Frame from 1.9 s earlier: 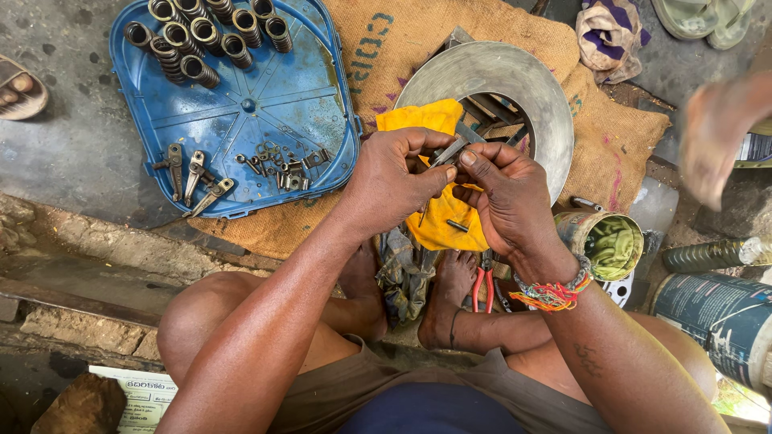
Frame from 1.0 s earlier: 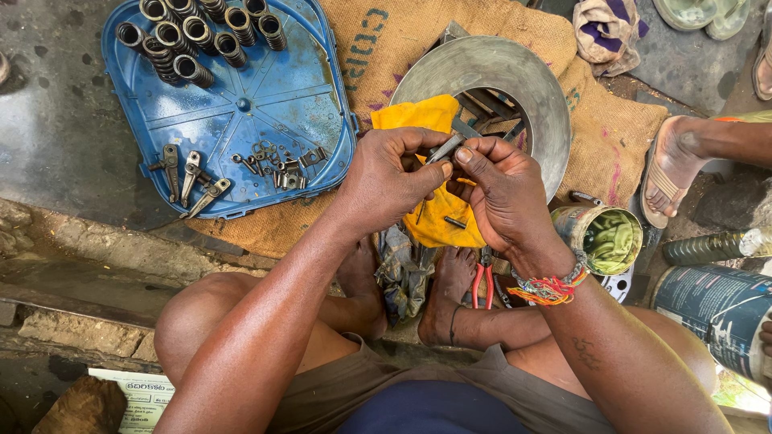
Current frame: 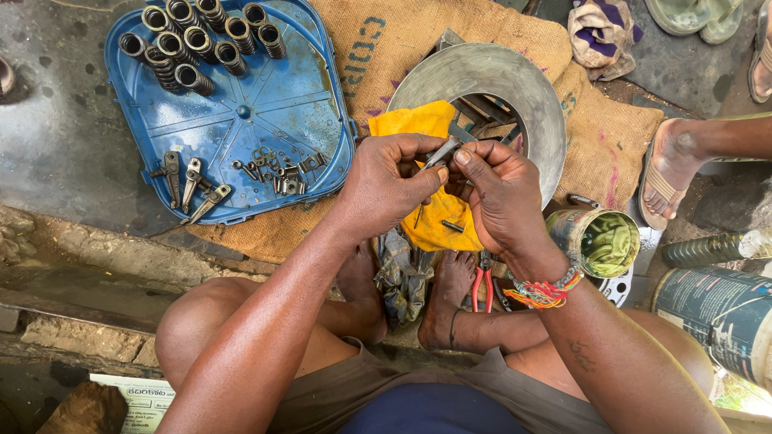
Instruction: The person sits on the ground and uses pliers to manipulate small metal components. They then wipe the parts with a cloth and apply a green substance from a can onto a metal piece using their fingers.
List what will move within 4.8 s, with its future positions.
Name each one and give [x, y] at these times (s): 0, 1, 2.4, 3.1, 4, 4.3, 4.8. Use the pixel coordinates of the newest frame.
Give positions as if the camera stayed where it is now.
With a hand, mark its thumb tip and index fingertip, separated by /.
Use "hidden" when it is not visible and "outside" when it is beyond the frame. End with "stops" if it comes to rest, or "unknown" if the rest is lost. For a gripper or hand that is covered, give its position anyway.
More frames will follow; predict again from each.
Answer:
dark metal lever arm with pivot hole: [442, 152] [438, 150] [398, 109] stops
left hand: [444, 175]/[449, 150] [442, 169]/[449, 149] [401, 128]/[407, 101] stops
right hand: [465, 157]/[461, 152] [458, 159]/[459, 150] [417, 159]/[417, 136] [412, 159]/[412, 132] [418, 157]/[422, 125] [416, 153]/[421, 123] [443, 131]/[440, 125]

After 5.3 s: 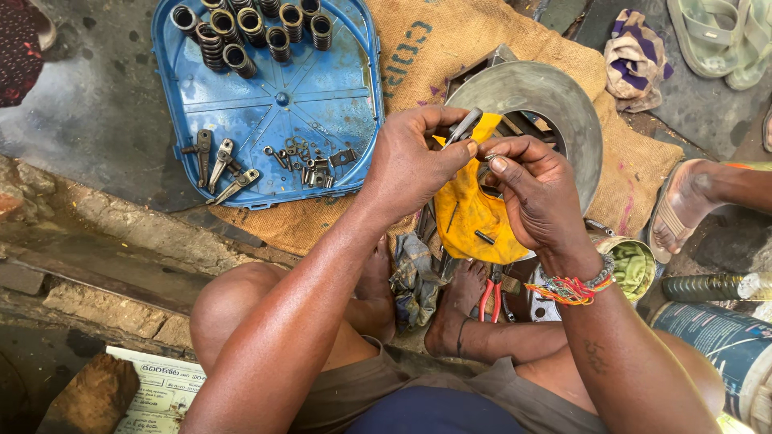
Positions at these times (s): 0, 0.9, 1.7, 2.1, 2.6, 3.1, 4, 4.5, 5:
dark metal lever arm with pivot hole: [464, 127] [466, 134] [461, 138] [462, 142] [461, 142] [462, 144] [462, 147] stops
small metal ring bushing: [490, 157] [491, 157] [489, 140] [489, 140] [487, 144] [480, 144] [479, 145] hidden hidden
left hand: [471, 146]/[469, 119] [481, 165]/[471, 125] [472, 160]/[472, 133] [471, 166]/[470, 137] [471, 165]/[469, 137] [472, 167]/[468, 138] [474, 169]/[467, 136] [473, 172]/[471, 144] [476, 172]/[477, 147]
right hand: [498, 162]/[497, 153] [507, 155]/[501, 155] [505, 148]/[498, 143] [507, 144]/[498, 145] [504, 148]/[494, 146] [492, 151]/[486, 145] stops

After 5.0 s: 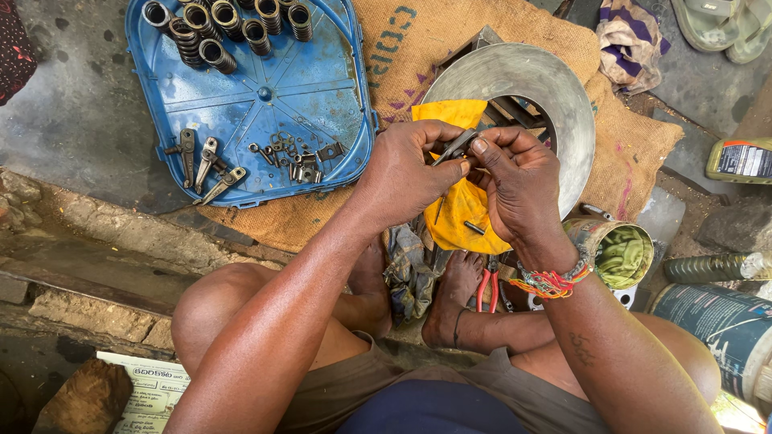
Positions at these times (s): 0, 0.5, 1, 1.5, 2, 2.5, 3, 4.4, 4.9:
dark metal lever arm with pivot hole: [456, 146] [455, 146] [456, 145] [456, 146] [454, 140] [427, 110] [431, 123] [422, 134] [422, 131]
left hand: [467, 165]/[467, 140] [468, 164]/[468, 137] [468, 166]/[468, 141] [466, 165]/[467, 143] [459, 159]/[461, 141] [441, 123]/[435, 100] [442, 141]/[441, 120] [432, 149]/[427, 138] [429, 145]/[424, 131]
right hand: [483, 144]/[484, 138] [483, 144]/[485, 137] [483, 145]/[486, 137] [484, 144]/[485, 137] [488, 142]/[487, 135] [452, 152]/[454, 138] [443, 154]/[447, 141] [470, 131]/[467, 128] [449, 160]/[451, 155]

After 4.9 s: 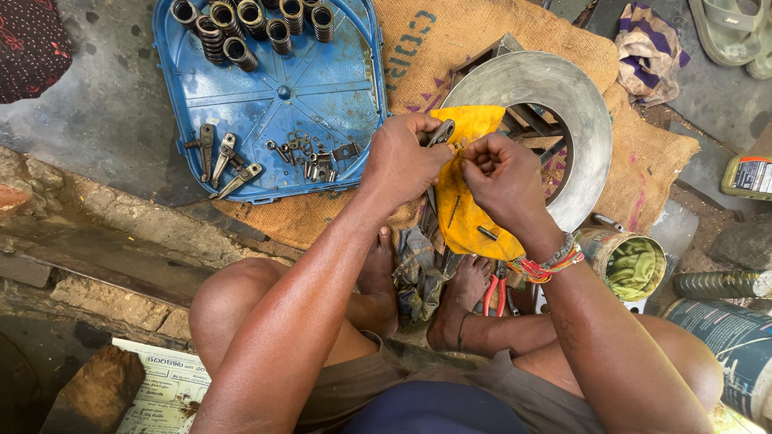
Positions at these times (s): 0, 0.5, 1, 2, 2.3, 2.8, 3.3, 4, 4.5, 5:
dark metal lever arm with pivot hole: [440, 134] [442, 131] [445, 130] [452, 138] [452, 139] [452, 142] [455, 146] [463, 164] stops
left hand: [447, 149]/[442, 134] [451, 146]/[443, 127] [456, 143]/[446, 125] [463, 154]/[455, 134] [464, 157]/[455, 135] [462, 160]/[455, 136] [464, 159]/[460, 142] [465, 179]/[465, 168] [465, 183]/[462, 167] [467, 183]/[464, 173]
right hand: [465, 164]/[467, 159] [466, 170]/[462, 155] [465, 168]/[461, 157] [496, 151]/[493, 140] [490, 156]/[492, 145] [487, 160]/[490, 146] [493, 153]/[496, 141] [493, 160]/[494, 147] [489, 164]/[488, 153] [487, 160]/[488, 153]

